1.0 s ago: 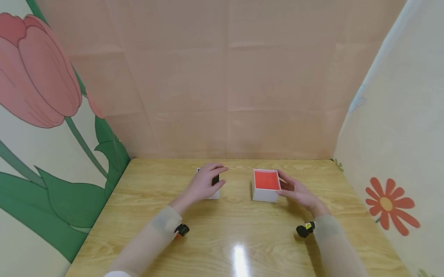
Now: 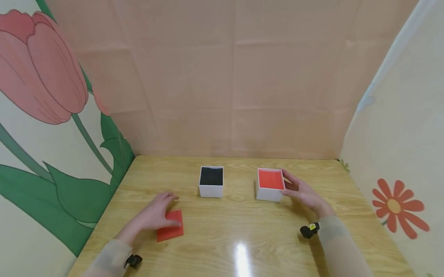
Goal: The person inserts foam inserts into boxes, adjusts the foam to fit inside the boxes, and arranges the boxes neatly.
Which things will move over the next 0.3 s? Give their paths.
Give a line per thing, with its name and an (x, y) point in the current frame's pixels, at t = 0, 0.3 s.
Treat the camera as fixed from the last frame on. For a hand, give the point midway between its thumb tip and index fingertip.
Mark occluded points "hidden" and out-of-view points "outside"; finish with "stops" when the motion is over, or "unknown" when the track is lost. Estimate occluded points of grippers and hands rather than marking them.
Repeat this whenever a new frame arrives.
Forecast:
left hand: (188, 211) (187, 219)

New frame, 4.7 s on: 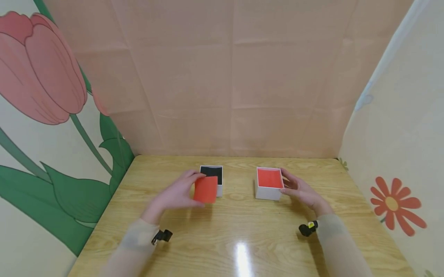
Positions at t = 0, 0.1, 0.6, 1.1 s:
red square foam sheet: (205, 189) (213, 189) (241, 190) (261, 179)
left hand: (213, 191) (220, 190) (249, 191) (269, 180)

